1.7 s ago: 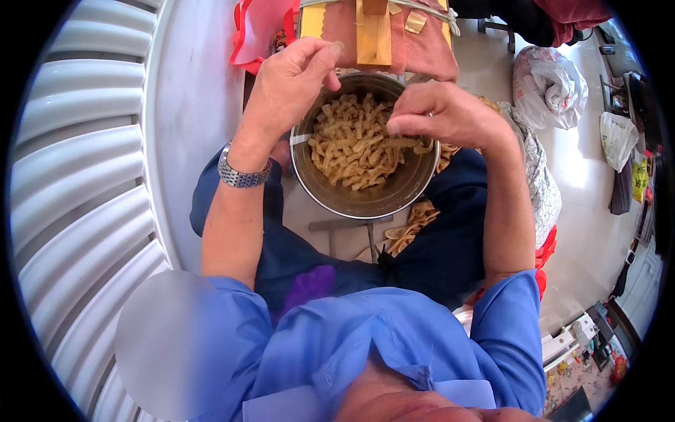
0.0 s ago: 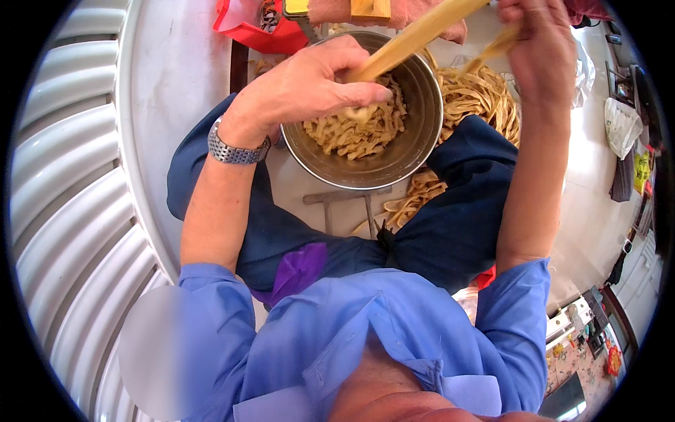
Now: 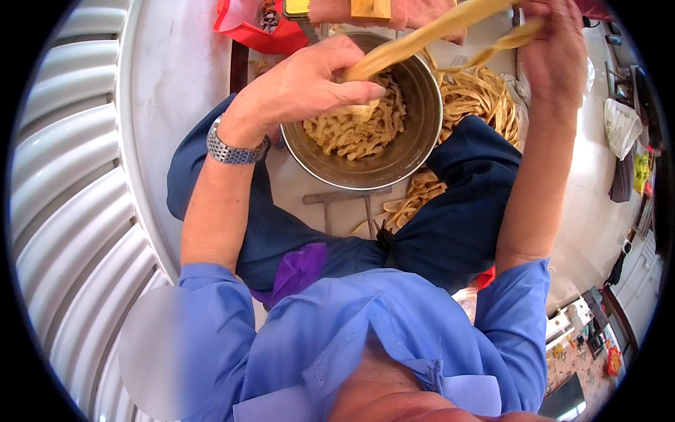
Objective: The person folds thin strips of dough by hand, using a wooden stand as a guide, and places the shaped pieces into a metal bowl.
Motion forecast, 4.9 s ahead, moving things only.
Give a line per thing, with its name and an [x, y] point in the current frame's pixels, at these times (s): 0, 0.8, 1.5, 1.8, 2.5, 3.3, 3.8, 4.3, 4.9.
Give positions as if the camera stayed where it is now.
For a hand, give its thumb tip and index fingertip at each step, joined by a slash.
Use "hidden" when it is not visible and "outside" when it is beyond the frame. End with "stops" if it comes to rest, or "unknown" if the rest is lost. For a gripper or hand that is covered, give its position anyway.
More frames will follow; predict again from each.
long pale yellow dough strip: [422, 38] [403, 91] [365, 103] [366, 109] [384, 42] [366, 87] [377, 70] [363, 64] [334, 59]
left hand: [371, 93]/[355, 89] [404, 106]/[406, 104] [384, 62]/[405, 96] [354, 44]/[390, 51] [389, 83]/[403, 89] [348, 79]/[360, 52] [355, 78]/[370, 72] [351, 72]/[350, 57] [301, 45]/[306, 47]
right hand: outside [417, 85]/[405, 45] [423, 79]/[408, 47] [396, 94]/[366, 68] [353, 109]/[339, 94] [374, 62]/[363, 80] [364, 72]/[376, 66] [383, 55]/[369, 65] [356, 74]/[364, 78]

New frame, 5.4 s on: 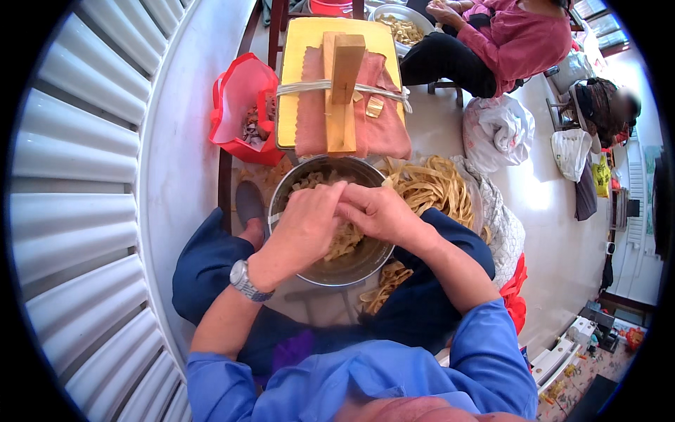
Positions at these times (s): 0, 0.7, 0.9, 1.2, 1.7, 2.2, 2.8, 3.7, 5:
long pale yellow dough strip: [352, 199] [396, 215] [397, 215] [341, 270] [369, 170] [321, 175] [338, 181] [321, 196] [348, 232]
left hand: [334, 219]/[342, 185] [346, 279]/[337, 279] [343, 285]/[326, 285] [331, 279]/[314, 277] [303, 197]/[309, 169] [327, 185]/[340, 178] [334, 198]/[343, 177] [317, 196]/[317, 182] [342, 240]/[325, 257]
right hand: [336, 207]/[335, 200] [349, 277]/[363, 275] [351, 278]/[367, 275] [353, 273]/[372, 271] [412, 181]/[372, 192] [348, 204]/[335, 166] [344, 189]/[339, 179] [333, 221]/[339, 198] [363, 230]/[365, 223]

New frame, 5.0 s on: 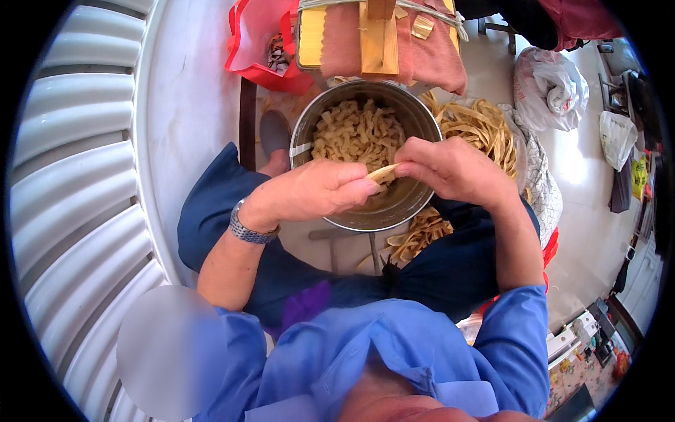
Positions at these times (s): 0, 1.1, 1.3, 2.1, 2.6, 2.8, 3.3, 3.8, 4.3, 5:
long pale yellow dough strip: [383, 174] [385, 154] [398, 96] [396, 50] [388, 28] [388, 39] [392, 71] [326, 201] [362, 108] [369, 126]
left hand: [374, 183]/[353, 202] [373, 155]/[367, 156] [367, 86]/[364, 93] [368, 47]/[352, 51] [358, 22]/[352, 19] [358, 33]/[354, 32] [354, 63]/[342, 77] [377, 89]/[410, 97] [386, 155]/[395, 152] [358, 120]/[363, 105]
right hand: [401, 174]/[405, 165] [402, 154]/[411, 145] [421, 109]/[420, 89] [417, 65]/[423, 64] [425, 43]/[416, 31] [423, 54]/[415, 47] [417, 78]/[414, 70] [361, 184]/[331, 171] [371, 129]/[370, 114] [375, 101]/[370, 128]

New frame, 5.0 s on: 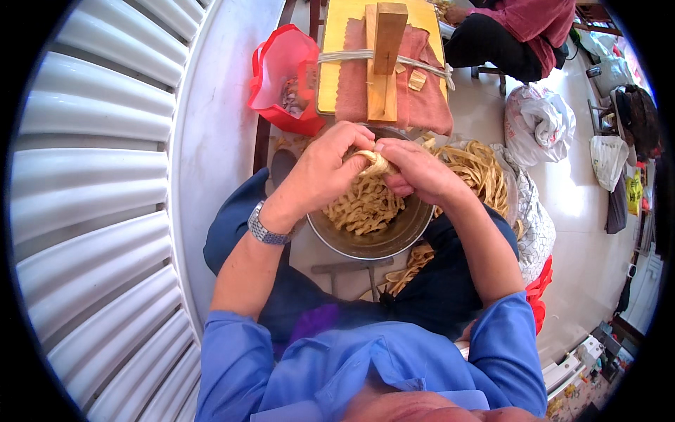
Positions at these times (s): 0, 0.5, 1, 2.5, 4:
long pale yellow dough strip: [372, 162] [373, 138] [369, 139] [370, 165] [387, 135]
left hand: [364, 158]/[368, 145] [360, 143]/[374, 118] [374, 145]/[380, 127] [352, 170]/[350, 167] [383, 149]/[399, 148]
right hand: [377, 142]/[373, 165] [379, 142]/[379, 134] [377, 136]/[367, 146] [396, 170]/[401, 163] [367, 213]/[351, 198]

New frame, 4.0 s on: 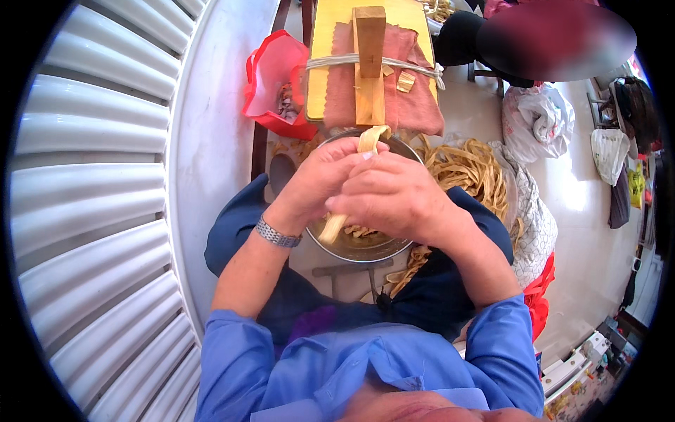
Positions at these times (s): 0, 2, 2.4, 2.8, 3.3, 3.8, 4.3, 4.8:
long pale yellow dough strip: [371, 139] [342, 164] [335, 162] [359, 172] [422, 183] [362, 180] [380, 101] [358, 141]
left hand: [369, 153]/[386, 151] [348, 152]/[360, 138] [305, 128]/[305, 148] [353, 182]/[361, 163] [358, 239]/[349, 236] [339, 188]/[339, 191] [358, 102]/[359, 96] [330, 104]/[346, 134]
right hand: [353, 218]/[335, 204] [349, 158]/[342, 172] [359, 161]/[355, 173] [370, 174]/[371, 170] [360, 236]/[376, 235] [382, 189]/[399, 190] [399, 109]/[407, 106] [381, 144]/[373, 130]

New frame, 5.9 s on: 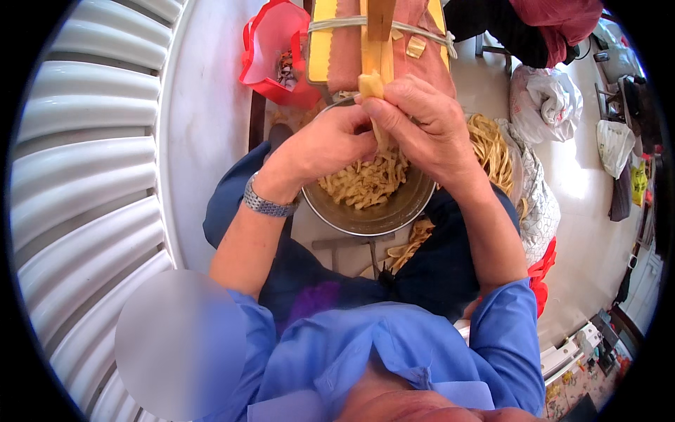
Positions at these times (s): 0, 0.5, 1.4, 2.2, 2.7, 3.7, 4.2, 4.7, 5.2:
long pale yellow dough strip: [372, 95] [364, 116] [364, 115] [349, 125] [359, 141] [374, 91] [420, 70] [386, 66] [468, 85]
left hand: [380, 139]/[386, 135] [341, 119]/[352, 98] [347, 122]/[355, 115] [315, 96]/[320, 116] [351, 152]/[361, 129] [352, 97]/[358, 95] [353, 91]/[348, 90] [344, 136]/[348, 130] [338, 147]/[337, 135]
right hand: [374, 106]/[370, 98] [371, 99]/[366, 122] [362, 118]/[363, 120] [370, 106]/[365, 130] [369, 141]/[373, 136] [406, 101]/[400, 85] [426, 77]/[432, 77] [399, 85]/[401, 77] [459, 95]/[454, 85]

